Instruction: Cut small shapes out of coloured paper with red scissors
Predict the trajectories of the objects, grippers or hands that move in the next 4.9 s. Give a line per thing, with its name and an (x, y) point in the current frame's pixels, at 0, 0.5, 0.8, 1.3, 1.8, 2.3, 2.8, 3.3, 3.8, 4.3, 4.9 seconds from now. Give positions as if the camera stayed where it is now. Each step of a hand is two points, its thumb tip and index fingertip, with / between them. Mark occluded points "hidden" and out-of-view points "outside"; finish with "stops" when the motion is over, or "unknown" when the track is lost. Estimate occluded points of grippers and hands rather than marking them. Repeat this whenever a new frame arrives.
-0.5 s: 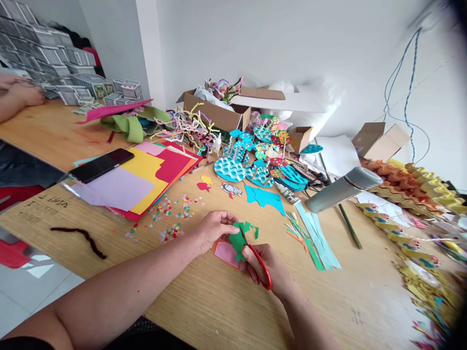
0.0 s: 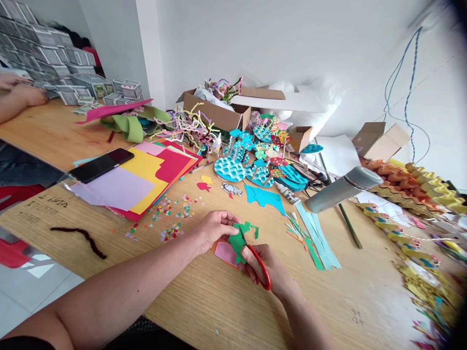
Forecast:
green paper shape: (237, 242) (237, 242) (237, 243) (237, 244) (236, 245) (235, 246) (234, 246) (233, 245) (232, 245) (231, 246) (227, 243)

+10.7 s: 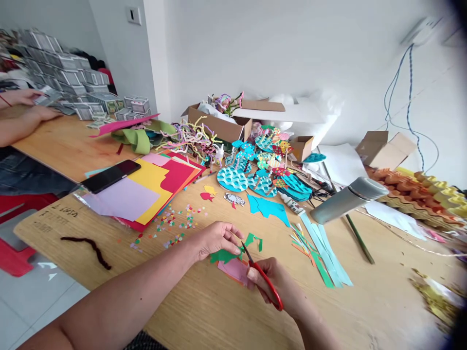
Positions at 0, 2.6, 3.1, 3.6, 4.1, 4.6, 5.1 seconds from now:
red scissors: (263, 279) hidden (278, 258) (254, 264) (253, 261) (288, 253) (270, 258)
green paper shape: (224, 256) (211, 198) (212, 197) (204, 196) stops
green paper scraps: (253, 241) (253, 241) (253, 241) (251, 247) (250, 250) (286, 254) (281, 258)
small orange paper piece: hidden (224, 255) (224, 255) (224, 255) (229, 253) (234, 255) (235, 277)
left hand: (242, 255)/(243, 240) (213, 205)/(214, 199) (213, 202)/(216, 193) (229, 256)/(233, 248) (228, 262)/(229, 254) (226, 261)/(229, 253) (227, 266)/(227, 255)

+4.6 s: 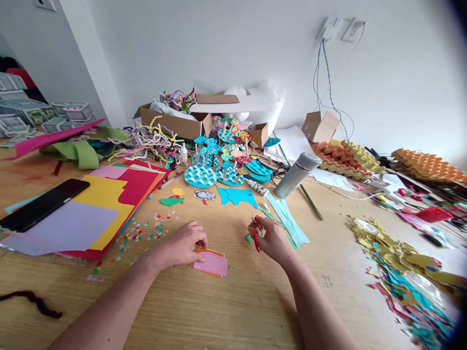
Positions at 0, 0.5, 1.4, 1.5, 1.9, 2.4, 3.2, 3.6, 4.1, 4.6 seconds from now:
red scissors: (255, 234) (240, 244) (226, 254) (226, 255) (236, 248) (221, 260) (239, 245) (241, 244) (237, 245) (250, 236)
green paper scraps: (252, 236) (248, 241) (261, 232) stops
small pink paper piece: (211, 262) (211, 262) (208, 261) (208, 262) (209, 268) (204, 270) (213, 256) (215, 256) (212, 227) (209, 216)
small orange paper piece: (208, 252) (212, 273) (211, 271) (211, 272) (210, 254) (206, 254) (207, 263) stops
left hand: (202, 260)/(203, 252) (203, 265)/(202, 254) (200, 260)/(202, 257) (201, 260)/(202, 258) (205, 263)/(204, 255) (204, 262)/(202, 258) (215, 255)/(211, 250) (217, 256)/(212, 254) (216, 232)/(215, 234) (217, 219)/(215, 222)
right hand: (252, 230)/(251, 233) (235, 242)/(236, 243) (235, 258)/(228, 258) (235, 257)/(228, 257) (228, 248)/(229, 248) (229, 263)/(225, 264) (220, 242)/(228, 241) (226, 236)/(231, 240) (217, 242)/(225, 241) (244, 221)/(239, 227)

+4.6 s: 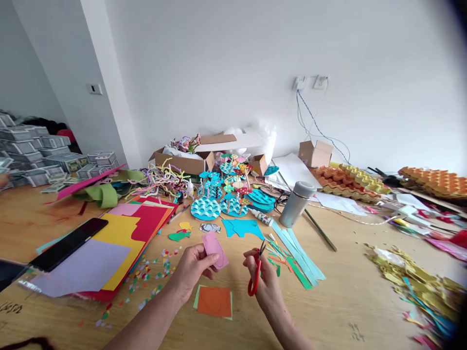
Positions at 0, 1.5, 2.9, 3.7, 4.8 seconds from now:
red scissors: (256, 270) (234, 272) (292, 319) (293, 258) (250, 218)
green paper scraps: (275, 265) (275, 265) (293, 298) (315, 263) (315, 263)
small pink paper piece: (215, 250) (182, 188) (196, 189) (230, 200) (229, 205)
left hand: (222, 253)/(220, 256) (189, 190)/(187, 196) (203, 195)/(200, 196) (235, 204)/(234, 207) (230, 198)/(231, 208)
right hand: (248, 254)/(245, 261) (225, 268)/(222, 250) (280, 316)/(280, 298) (275, 243)/(274, 247) (233, 213)/(239, 218)

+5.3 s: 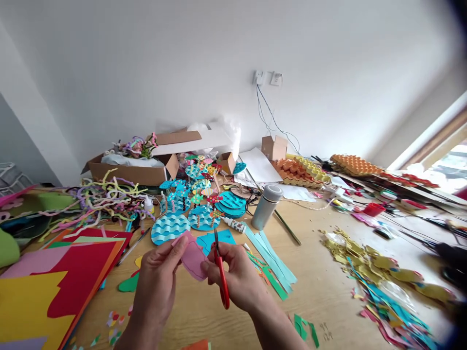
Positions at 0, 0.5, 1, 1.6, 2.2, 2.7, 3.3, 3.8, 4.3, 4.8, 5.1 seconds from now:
red scissors: (220, 270) (226, 269) (226, 262) (216, 269) (210, 272) stops
small pink paper piece: (193, 257) (196, 250) (191, 242) (179, 236) stops
left hand: (190, 240)/(190, 237) (192, 240)/(200, 234) (203, 245)/(205, 253) (192, 238)/(194, 244) (193, 238)/(195, 247) (196, 241)/(199, 249) (194, 241)/(196, 248) (194, 241)/(195, 248) (194, 240)/(198, 245) (193, 243)/(197, 248) (192, 244)/(196, 249)
right hand: (200, 266)/(209, 273) (203, 263)/(213, 270) (202, 256)/(209, 263) (200, 251)/(198, 274) (188, 261)/(197, 285) (190, 256)/(197, 281) (187, 262)/(197, 285) stops

